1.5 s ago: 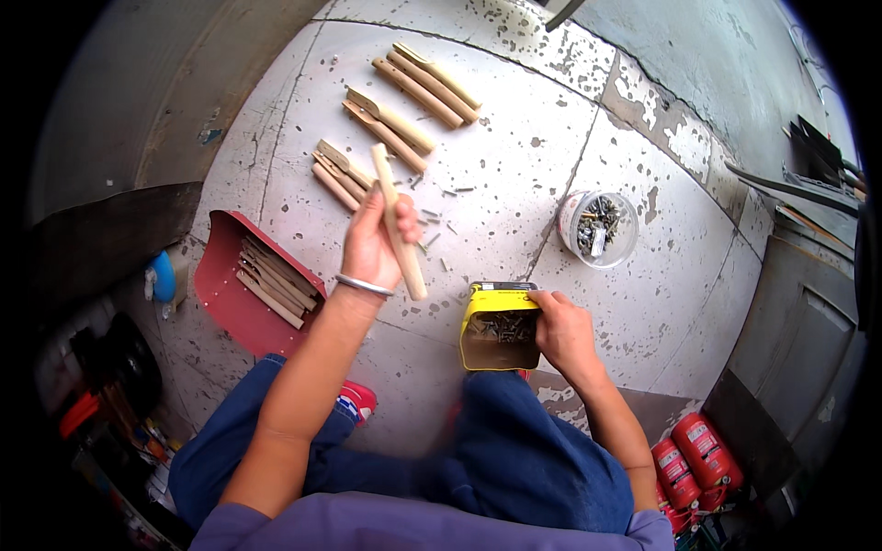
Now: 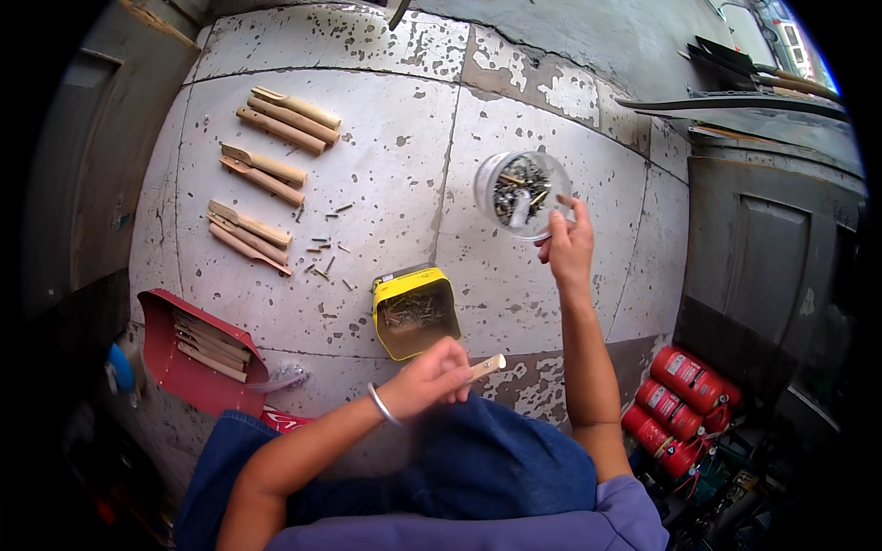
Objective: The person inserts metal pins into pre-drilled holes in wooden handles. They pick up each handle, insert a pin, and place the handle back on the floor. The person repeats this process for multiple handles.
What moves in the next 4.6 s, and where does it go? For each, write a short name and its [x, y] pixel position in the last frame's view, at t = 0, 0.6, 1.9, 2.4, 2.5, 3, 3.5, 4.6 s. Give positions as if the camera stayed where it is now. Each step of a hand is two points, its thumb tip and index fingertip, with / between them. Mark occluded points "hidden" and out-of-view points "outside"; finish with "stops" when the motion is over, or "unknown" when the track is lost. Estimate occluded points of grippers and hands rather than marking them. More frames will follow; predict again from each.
pale wooden handle: [471, 373] [425, 313] [269, 249] [262, 267] [269, 274] [322, 282] [329, 284] [341, 296]
yellow tin of pins: [415, 313] [424, 307] [521, 292] [424, 311] stops
clear plastic tub of screws: [524, 193] [450, 215] stops
left hand: [469, 373]/[465, 370] [412, 303]/[413, 306] [247, 221]/[279, 209] [231, 234]/[258, 238] [244, 240]/[270, 239] [303, 245]/[330, 249] [312, 248]/[342, 249] [324, 259]/[356, 263]
right hand: [556, 211]/[557, 199] [451, 309]/[455, 283] [562, 297]/[566, 289] [466, 309]/[469, 289] [465, 306]/[468, 287] [500, 255]/[501, 244] [498, 259]/[498, 246] [430, 323]/[416, 306]

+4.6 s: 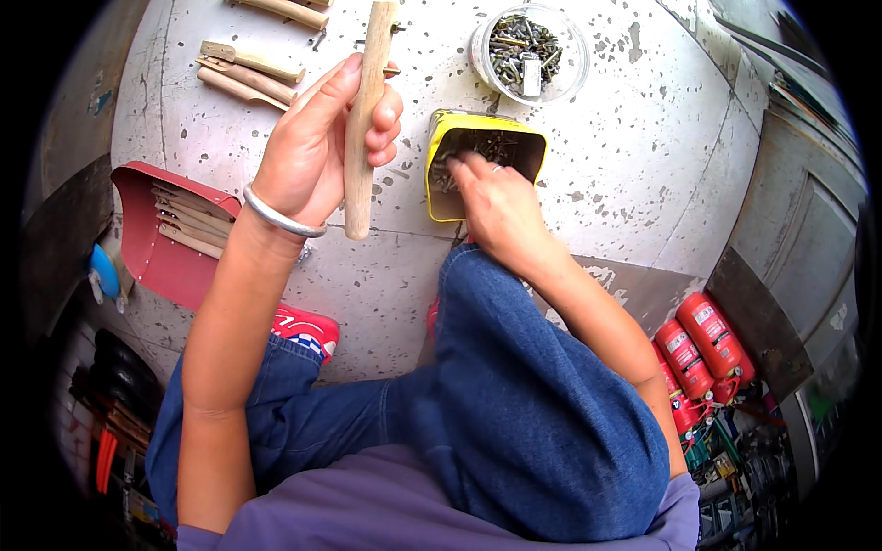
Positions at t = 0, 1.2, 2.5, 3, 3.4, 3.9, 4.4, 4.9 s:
pale wooden handle: [365, 120] hidden [348, 123] [350, 127] [345, 127] [286, 101] [278, 92] [361, 116]
right hand: [478, 193]/[462, 168] [489, 182]/[490, 177] [465, 158]/[476, 158] [468, 159]/[478, 159] [468, 158]/[476, 159] [421, 137]/[426, 133] [441, 53]/[432, 47] [488, 185]/[488, 177]

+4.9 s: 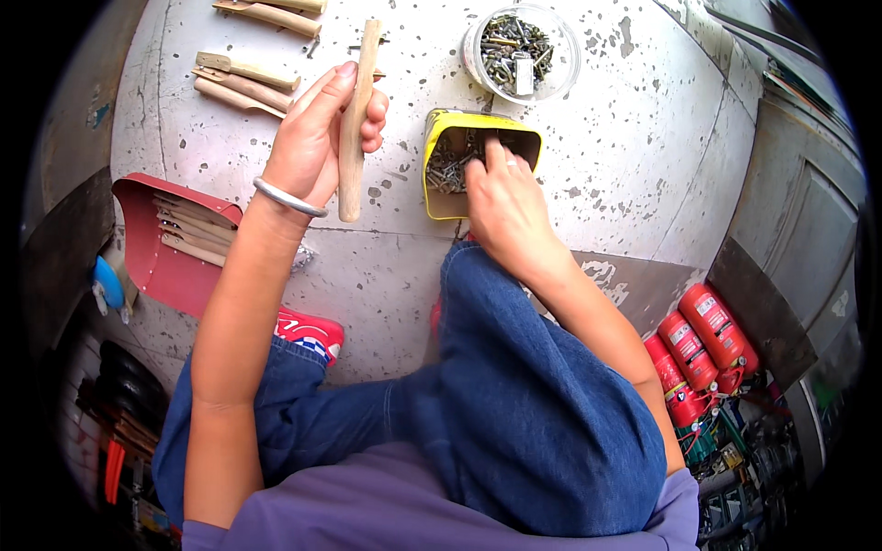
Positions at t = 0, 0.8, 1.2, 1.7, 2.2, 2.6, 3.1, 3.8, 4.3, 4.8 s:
pale wooden handle: [357, 121] [363, 137] [366, 141] [368, 142] [372, 142] [384, 151] [391, 159] [409, 166] [416, 164] [421, 165]
metal pin: hidden hidden hidden hidden hidden hidden hidden [474, 133] [445, 129] [457, 130]
left hand: [344, 66]/[377, 75] [352, 82]/[387, 96] [356, 87]/[394, 99] [360, 86]/[397, 99] [363, 88]/[398, 102] [378, 97]/[410, 113] [385, 104]/[418, 119] [397, 111]/[430, 127] [409, 115]/[431, 129] [419, 118]/[426, 138]
right hand: [485, 184]/[484, 176] [462, 146]/[469, 152] [464, 149]/[474, 151] [460, 146]/[475, 148] [461, 147]/[475, 150] [463, 154]/[474, 155] [467, 155]/[477, 158] [480, 136]/[486, 127] [457, 133]/[459, 118] [463, 133]/[456, 129]

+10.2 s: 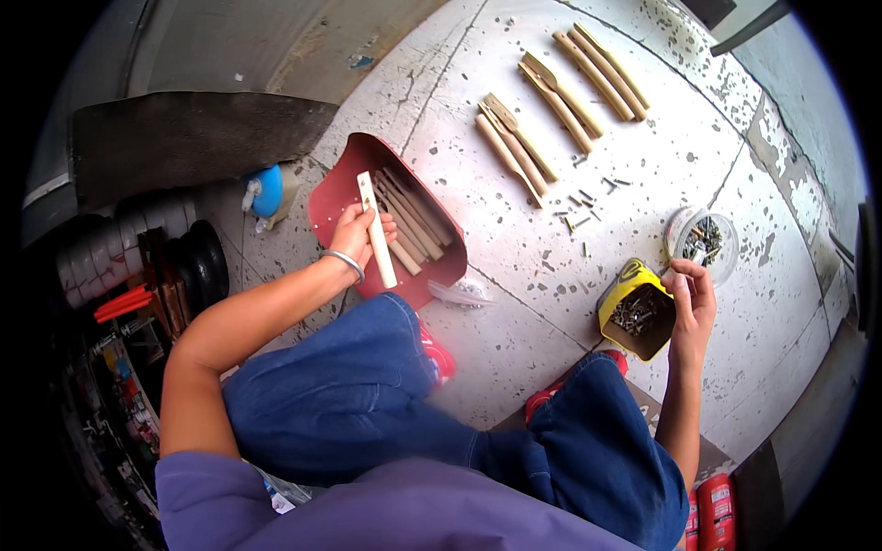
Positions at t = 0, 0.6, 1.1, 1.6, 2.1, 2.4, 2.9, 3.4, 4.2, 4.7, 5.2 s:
pale wooden handle: [376, 230] [399, 187] stops
brown wooden handle: [514, 149] [514, 149] [515, 154] [519, 142] [605, 323] [606, 339] [609, 347] stops
left hand: [374, 205]/[379, 204] [446, 124]/[446, 114] [493, 106]/[475, 106] [485, 89]/[491, 84] [650, 269]/[653, 273] [652, 285]/[646, 295] [659, 296]/[651, 309] [654, 302]/[645, 311] stops
right hand: [677, 277]/[676, 264] [679, 302]/[678, 292] [673, 304]/[674, 297] [662, 300]/[664, 292] [656, 301]/[665, 290] [668, 308]/[662, 312] [671, 312]/[665, 314] [666, 320]/[661, 323] [657, 326]/[661, 320] stops

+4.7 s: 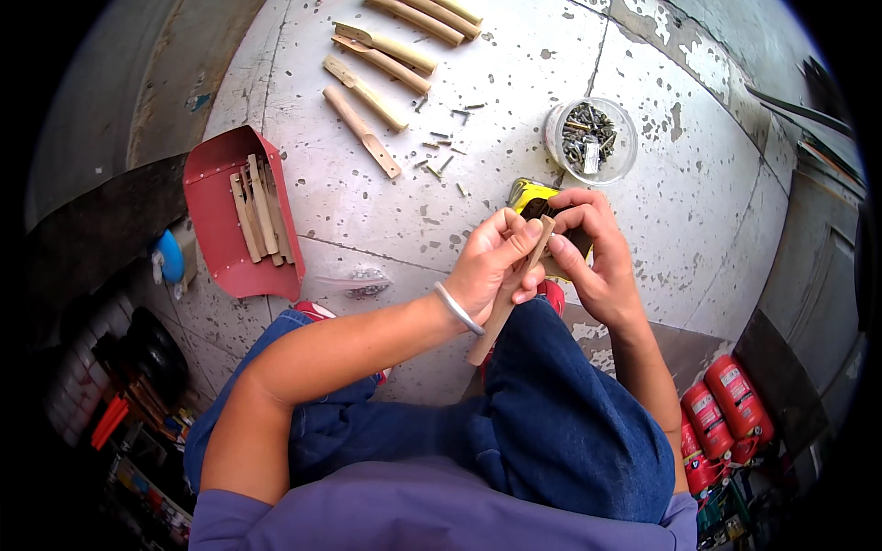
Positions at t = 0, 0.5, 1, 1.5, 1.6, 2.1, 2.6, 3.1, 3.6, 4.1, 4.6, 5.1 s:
brown wooden handle: [510, 291] [510, 291] [506, 291] [497, 282] [493, 279] [372, 180] [346, 190] [362, 148] [362, 148] [352, 154] [341, 169] [318, 179]
metal pin: hidden hidden hidden hidden hidden hidden hidden [382, 155] [368, 135] hidden hidden hidden
left hand: [530, 217]/[526, 234] [528, 214]/[528, 229] [523, 217]/[518, 233] [512, 206]/[511, 222] [511, 204]/[508, 220] [399, 108]/[410, 141] [333, 152]/[357, 139] [363, 130]/[378, 102] [366, 146]/[376, 110] [352, 137]/[379, 123] [335, 127]/[353, 136] [308, 131]/[331, 141]
right hand: [560, 235]/[559, 232] [556, 240]/[555, 232] [549, 235]/[550, 229] [538, 232]/[536, 221] [535, 228]/[534, 216] [430, 121]/[434, 128] [466, 113]/[473, 109] [392, 129]/[397, 122] [373, 141]/[384, 136] [441, 109]/[440, 124] [428, 156]/[429, 152] [350, 130]/[352, 123]

